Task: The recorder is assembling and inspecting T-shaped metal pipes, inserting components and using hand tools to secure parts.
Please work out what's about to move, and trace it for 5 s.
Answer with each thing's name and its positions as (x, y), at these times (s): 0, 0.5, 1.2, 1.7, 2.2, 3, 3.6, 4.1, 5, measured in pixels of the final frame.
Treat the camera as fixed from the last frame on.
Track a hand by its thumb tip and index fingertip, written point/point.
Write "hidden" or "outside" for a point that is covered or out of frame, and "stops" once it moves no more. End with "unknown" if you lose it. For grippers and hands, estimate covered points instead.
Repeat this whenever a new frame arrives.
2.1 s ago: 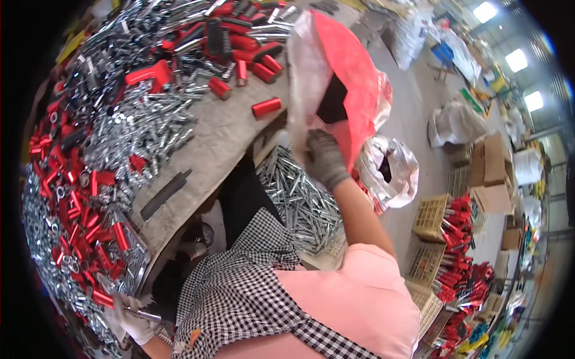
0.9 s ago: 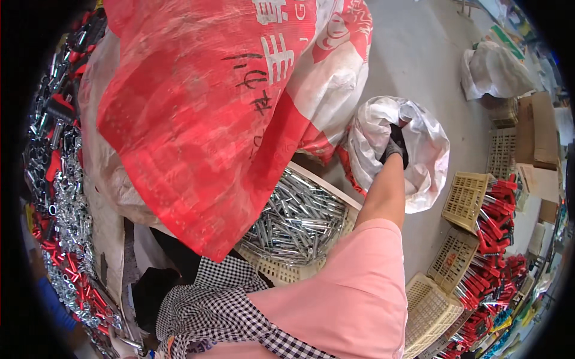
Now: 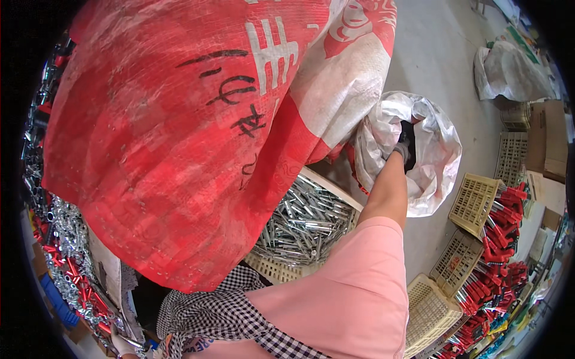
bunch of dark coil springs: hidden hidden (434, 142) (482, 141) hidden (85, 274) (83, 284) stops
single dark coil spring: hidden hidden hidden hidden hidden hidden (90, 268) (104, 329) (110, 313)
left hand: (112, 323)/(118, 316) (112, 323)/(116, 317) (117, 316)/(120, 310) (132, 324)/(122, 314) (123, 331)/(126, 332) (123, 331)/(127, 332) (123, 330)/(126, 330) (127, 333)/(125, 328) (124, 327)/(123, 326)
right hand: (396, 144)/(396, 151) (394, 142)/(407, 144) (422, 143)/(430, 134) (470, 133)/(474, 126) unknown

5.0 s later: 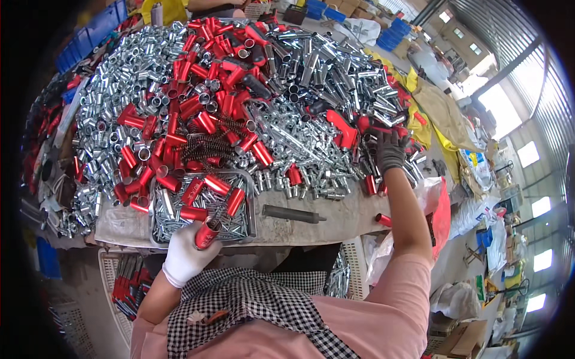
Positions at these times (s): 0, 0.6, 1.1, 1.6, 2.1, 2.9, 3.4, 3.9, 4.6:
steel tube with red sleeve: (205, 237) (204, 231) (209, 252) (230, 295) (213, 257) (221, 259) (221, 270) (170, 241) (202, 263)
red and black pistol-grip handle: (385, 133) (390, 146) (293, 246) (274, 271) (262, 265) (264, 266) (270, 256) (219, 280) (177, 302)
single dark coil spring: (218, 215) (217, 209) (249, 250) hidden hidden hidden hidden hidden hidden
left hand: (216, 243)/(207, 239) (216, 238)/(211, 235) (203, 258)/(197, 249) (229, 316)/(225, 307) (204, 260)/(196, 250) (209, 260)/(203, 250) (217, 287)/(215, 273) (125, 220)/(123, 201) (215, 274)/(214, 256)
right hand: (380, 146)/(380, 130) (397, 153)/(398, 140) (294, 263)/(278, 228) (277, 287)/(259, 295) (249, 274)/(243, 250) (257, 284)/(239, 260) (264, 264)/(249, 247) (222, 295)/(197, 256) (244, 154)/(257, 149)

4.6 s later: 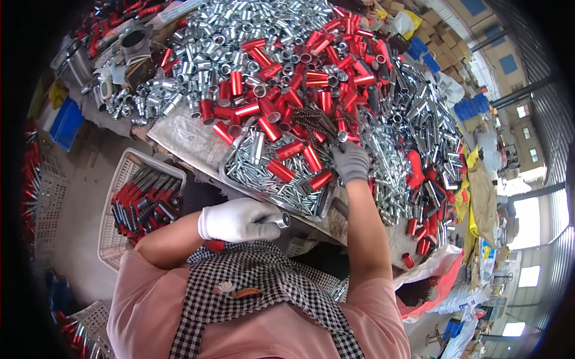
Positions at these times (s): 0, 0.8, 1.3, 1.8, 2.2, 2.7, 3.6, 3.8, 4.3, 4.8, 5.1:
steel tube with red sleeve: (265, 220) (242, 219) (227, 193) (228, 201) (242, 220) (249, 226) (252, 232) (257, 234) (252, 233) (256, 234) (256, 238)
red and black pistol-grip handle: (214, 244) hidden hidden hidden hidden (190, 228) (194, 227) (197, 230) stops
short silver metal collar: hidden hidden hidden (257, 69) (263, 212) (274, 220) (270, 228) (280, 228) (277, 229) (277, 232) (278, 235)
left hand: (277, 236)/(276, 219) (259, 238)/(262, 206) (239, 208)/(239, 184) (243, 213)/(241, 190) (257, 233)/(255, 213) (266, 240)/(260, 218) (266, 244)/(266, 221) (273, 246)/(270, 224) (269, 246)/(268, 223) (273, 249)/(270, 227) (272, 253)/(270, 230)
right hand: (333, 146)/(344, 148) (274, 227)/(253, 207) (246, 113)/(232, 98) (261, 72)/(261, 72) (264, 225)/(261, 205) (271, 246)/(265, 197) (268, 245)/(266, 226) (269, 242)/(281, 219) (290, 236)/(293, 199) (281, 245)/(281, 210) (282, 249)/(283, 214)

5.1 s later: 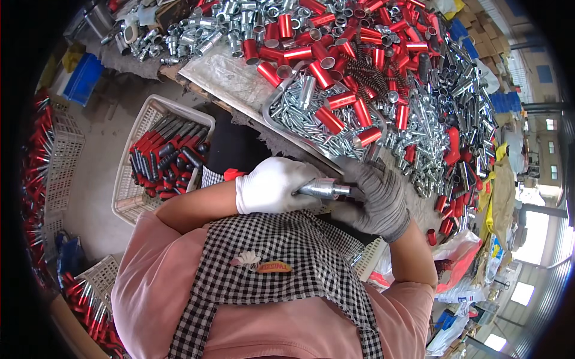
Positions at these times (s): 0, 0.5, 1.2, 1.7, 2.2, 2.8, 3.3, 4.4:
steel tube with red sleeve: (298, 189) (281, 169) (315, 201) (309, 195) hidden hidden (295, 173) hidden
red and black pistol-grip handle: (234, 175) (281, 200) (316, 217) (311, 209) hidden hidden (334, 213) hidden
short silver metal collar: (323, 188) (307, 166) hidden hidden hidden hidden hidden hidden
left hand: (314, 209)/(315, 182) (301, 183)/(304, 165) (310, 175)/(319, 176) (314, 164)/(321, 165) (306, 170)/(310, 172) (311, 192)/(312, 189) (256, 125)/(265, 126) (158, 206)/(156, 208)
right hand: (331, 204)/(339, 166) (333, 206)/(315, 191) (331, 191)/(319, 190) (314, 186)/(310, 183) (308, 164)/(306, 161) (298, 175)/(297, 171) (336, 195)/(316, 195) (289, 181)/(280, 181)

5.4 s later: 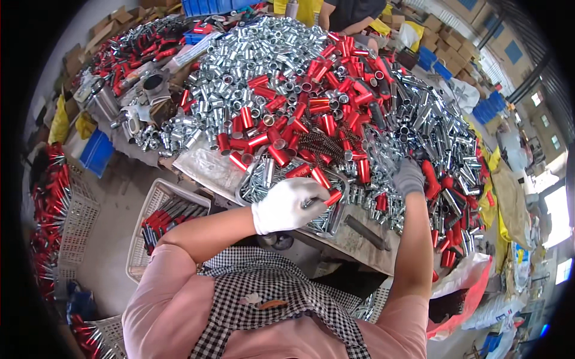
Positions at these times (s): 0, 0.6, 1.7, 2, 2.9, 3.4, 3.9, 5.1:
shiny steel tube: (395, 160) (331, 209) (362, 218) (359, 214) (314, 236) (314, 242) (334, 240) (326, 249)
small silver metal fitting: hidden hidden hidden hidden (303, 226) (305, 212) (327, 222) (313, 233)
left hand: (322, 208)/(323, 201) (329, 187)/(331, 166) (332, 130)/(336, 103) (307, 94)/(302, 78) (306, 245)/(313, 232) (307, 225)/(308, 223) (329, 235)/(332, 228) (316, 244)/(316, 237)
right hand: (398, 172)/(402, 164) (325, 222)/(331, 206) (352, 224)/(352, 209) (355, 232)/(358, 213) (307, 251)/(323, 216) (309, 256)/(318, 229) (331, 253)/(340, 235) (326, 264)/(333, 247)

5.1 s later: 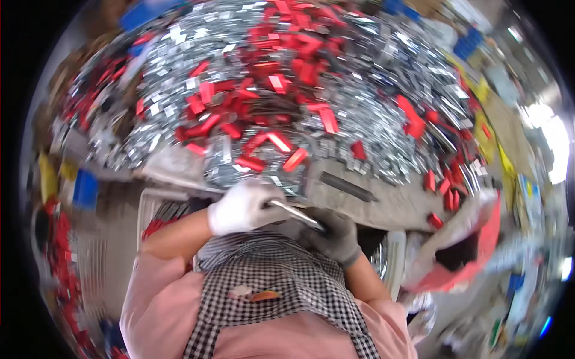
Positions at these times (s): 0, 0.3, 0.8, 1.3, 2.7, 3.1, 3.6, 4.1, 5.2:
red and white woven sack: (454, 247) (454, 247) (455, 242) (445, 242) (441, 261) (440, 264) (452, 264) (440, 261) (438, 260)
shiny steel tube: (300, 216) (298, 213) (283, 126) (298, 127) stops
small silver metal fitting: (274, 203) (282, 201) (263, 116) (298, 126) hidden hidden hidden hidden hidden
left hand: (284, 213)/(283, 206) (289, 210)/(280, 196) (258, 110)/(257, 109) (417, 222)/(419, 212) (463, 241)/(478, 231) (465, 238)/(455, 237) (483, 248)/(485, 247) (485, 240)/(484, 234) (405, 266)/(408, 257)
right hand: (304, 232)/(306, 212) (300, 231)/(301, 205) (466, 236)/(499, 234) (478, 250)/(504, 244) (475, 286)/(470, 276) (480, 283)/(485, 288) (456, 280)/(479, 265) (425, 300)/(433, 294) (446, 301)/(453, 289)

